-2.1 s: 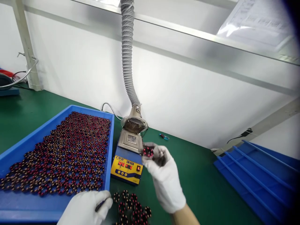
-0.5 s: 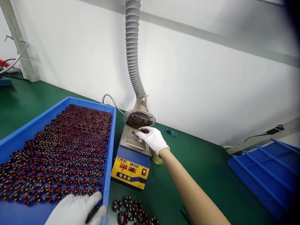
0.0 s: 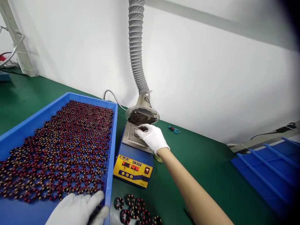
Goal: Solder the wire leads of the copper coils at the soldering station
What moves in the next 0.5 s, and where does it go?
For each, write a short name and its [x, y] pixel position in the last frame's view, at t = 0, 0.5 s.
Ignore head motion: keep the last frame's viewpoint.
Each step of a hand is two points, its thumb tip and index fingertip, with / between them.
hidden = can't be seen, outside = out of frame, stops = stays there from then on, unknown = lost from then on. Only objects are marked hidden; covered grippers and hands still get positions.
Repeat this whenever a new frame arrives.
copper-wound ring coil: [138, 132] [161, 153]
right hand: [137, 130]/[138, 128] [165, 162]/[161, 143]

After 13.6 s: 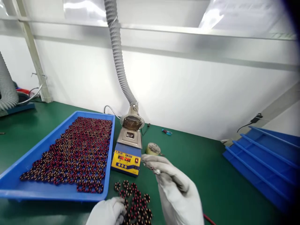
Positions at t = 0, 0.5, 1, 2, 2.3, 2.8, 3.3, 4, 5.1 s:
copper-wound ring coil: [125, 204] [143, 155] [136, 155] [132, 153] [133, 156] [133, 157] [129, 158] [132, 154] [129, 154]
left hand: [113, 211]/[121, 212] [135, 159]/[138, 154] [133, 158]/[137, 150] [127, 153]/[131, 153] [124, 152]/[127, 147] [129, 157]/[131, 148] [130, 149]/[133, 146] [121, 148]/[121, 140] [116, 138]/[117, 135]
right hand: [159, 172]/[152, 167] [149, 156]/[150, 147] [133, 163]/[139, 151] [137, 150]/[134, 148] [139, 155]/[134, 148] [135, 151]/[133, 149] [128, 160]/[126, 161] [129, 159]/[133, 161] [127, 159]/[132, 158]

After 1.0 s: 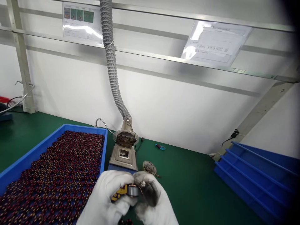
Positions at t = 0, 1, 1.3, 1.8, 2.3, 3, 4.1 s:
copper-wound ring coil: [133, 190] [129, 187] [128, 187] [130, 191] [125, 195] [128, 188] [124, 187]
left hand: [129, 193]/[135, 182] [122, 189]/[128, 188] [119, 187]/[123, 179] [126, 195]/[128, 181] [126, 183]/[129, 176] [115, 181]/[116, 169] [109, 168]/[110, 161]
right hand: [130, 201]/[137, 183] [134, 180]/[130, 177] [136, 187]/[129, 176] [131, 180]/[129, 176] [123, 197]/[122, 200] [125, 194]/[130, 198] [122, 194]/[128, 195]

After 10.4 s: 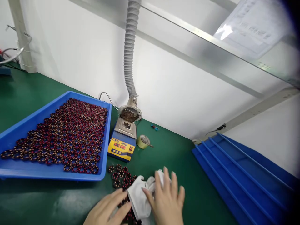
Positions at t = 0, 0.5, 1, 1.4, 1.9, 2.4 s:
left hand: [123, 213]/[131, 204] [132, 210]/[139, 219] [132, 215]/[131, 213] [131, 215]/[128, 206] [132, 215]/[130, 200] [130, 220]/[132, 224]
right hand: [145, 184]/[153, 173] [115, 184]/[115, 169] [114, 184]/[113, 170] [109, 187]/[109, 171] [108, 187]/[109, 172] [114, 187]/[112, 172]

